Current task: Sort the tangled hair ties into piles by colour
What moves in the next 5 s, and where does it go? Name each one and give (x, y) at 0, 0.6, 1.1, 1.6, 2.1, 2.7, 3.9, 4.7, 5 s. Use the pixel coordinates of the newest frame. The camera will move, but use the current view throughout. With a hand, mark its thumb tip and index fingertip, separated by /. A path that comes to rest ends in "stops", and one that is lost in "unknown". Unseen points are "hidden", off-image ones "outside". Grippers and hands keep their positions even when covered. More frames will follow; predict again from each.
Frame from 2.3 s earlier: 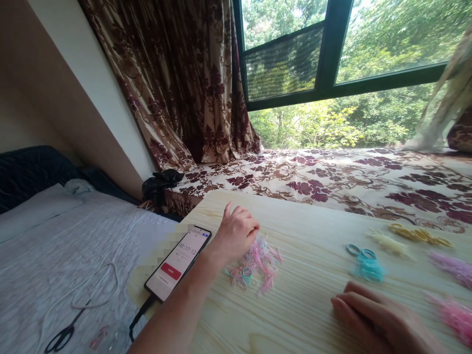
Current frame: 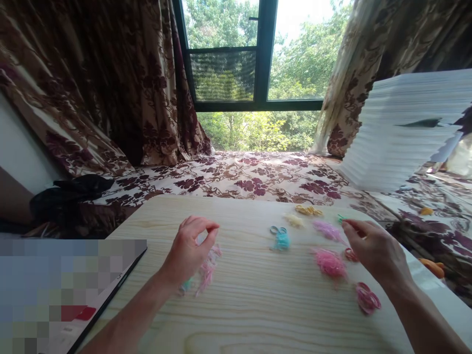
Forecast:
small pale yellow hair tie: hidden hidden hidden hidden (250, 266) (258, 261) (260, 260) (278, 241) (283, 237)
left hand: (216, 230)/(220, 231) (206, 231)/(207, 234) (202, 237)/(205, 243) (231, 258)/(236, 264) (241, 266)/(245, 274) unknown
right hand: (341, 223)/(338, 224) (267, 259)/(262, 263) (262, 266)/(257, 273) (258, 264)/(251, 264) (255, 268)/(251, 274) (260, 262)/(257, 268) (262, 261)/(258, 266) (280, 243)/(279, 247) (284, 239)/(282, 242)

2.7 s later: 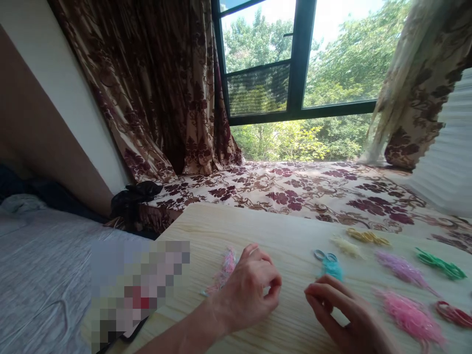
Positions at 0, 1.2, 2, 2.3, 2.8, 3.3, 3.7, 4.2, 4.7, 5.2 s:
small pale yellow hair tie: (305, 292) (307, 291) (331, 273) (338, 268) (391, 260) (361, 250) hidden hidden hidden hidden
right hand: (308, 294)/(304, 301) (310, 293)/(305, 298) (335, 276)/(332, 280) (339, 272)/(335, 275) (397, 260)/(389, 260) (367, 248)/(360, 248) (303, 292)/(299, 301) (300, 299)/(296, 311) stops

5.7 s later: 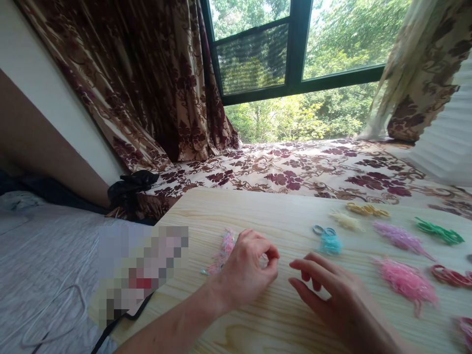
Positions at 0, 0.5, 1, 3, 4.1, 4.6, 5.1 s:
small purple hair tie: hidden (284, 264) (289, 265) (417, 237) hidden hidden hidden
left hand: (272, 256)/(279, 263) (280, 263)/(285, 269) (278, 261)/(283, 267) (267, 244)/(271, 253) (262, 268)/(261, 270) (264, 258)/(264, 265) (280, 272)/(283, 278)
right hand: (294, 274)/(288, 269) (294, 276)/(288, 272) (298, 270)/(293, 278) (420, 235)/(413, 239) (305, 269)/(301, 280) (306, 268)/(297, 270) (298, 278)/(286, 265)

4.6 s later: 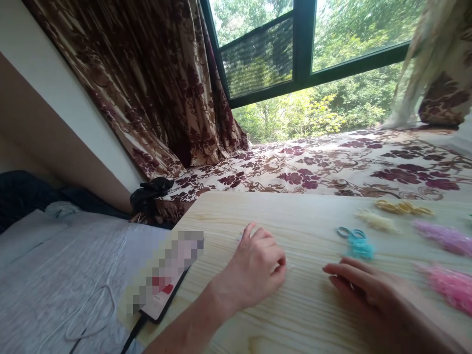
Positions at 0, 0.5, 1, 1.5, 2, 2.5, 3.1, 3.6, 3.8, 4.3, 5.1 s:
small turquoise hair tie: hidden hidden (312, 284) (315, 278) (373, 238) (370, 242) hidden hidden hidden hidden hidden
left hand: (284, 263)/(284, 271) (303, 279)/(307, 286) (306, 285)/(313, 292) (301, 276)/(309, 280) (282, 252)/(287, 261) (281, 251)/(285, 259) (272, 246)/(278, 253) (284, 261)/(284, 268) (282, 269)/(282, 274) (280, 260)/(282, 271) (304, 280)/(306, 286)
right hand: (333, 275)/(322, 276) (324, 286)/(309, 271) (325, 290)/(314, 291) (330, 284)/(321, 291) (381, 239)/(374, 239) (377, 242)/(370, 243) (332, 277)/(329, 289) (334, 277)/(327, 287) (333, 278)/(328, 289) (334, 277)/(327, 286) (323, 278)/(319, 292)

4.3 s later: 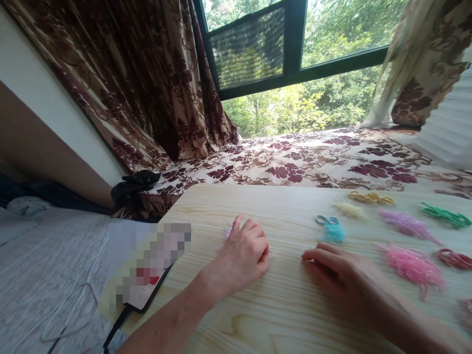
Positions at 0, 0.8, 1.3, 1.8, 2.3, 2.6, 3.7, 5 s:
small pink hair tie: hidden (293, 263) (303, 257) (387, 228) (420, 253) (420, 255) hidden hidden
left hand: (263, 247)/(266, 257) (284, 263)/(286, 268) (295, 249)/(295, 268) (282, 246)/(284, 259) (279, 244)/(279, 255) (276, 243)/(277, 255) (239, 223)/(244, 230) (262, 241)/(261, 248)
right hand: (310, 259)/(304, 268) (300, 260)/(297, 273) (307, 253)/(305, 267) (385, 225)/(381, 236) (423, 250)/(433, 265) (421, 249)/(433, 270) (308, 269)/(320, 292) (308, 266)/(320, 287)

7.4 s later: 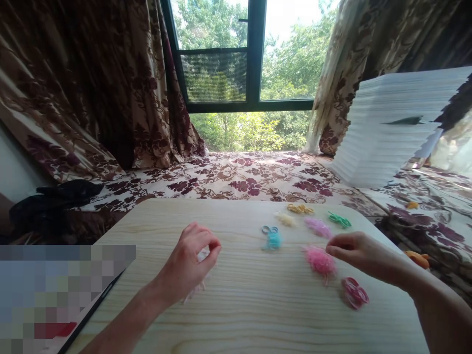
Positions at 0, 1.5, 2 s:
left hand: (216, 245)/(217, 254) (214, 261)/(210, 265) (210, 260)/(208, 266)
right hand: (324, 248)/(334, 263) (256, 268)/(262, 281) (255, 266)/(261, 281)

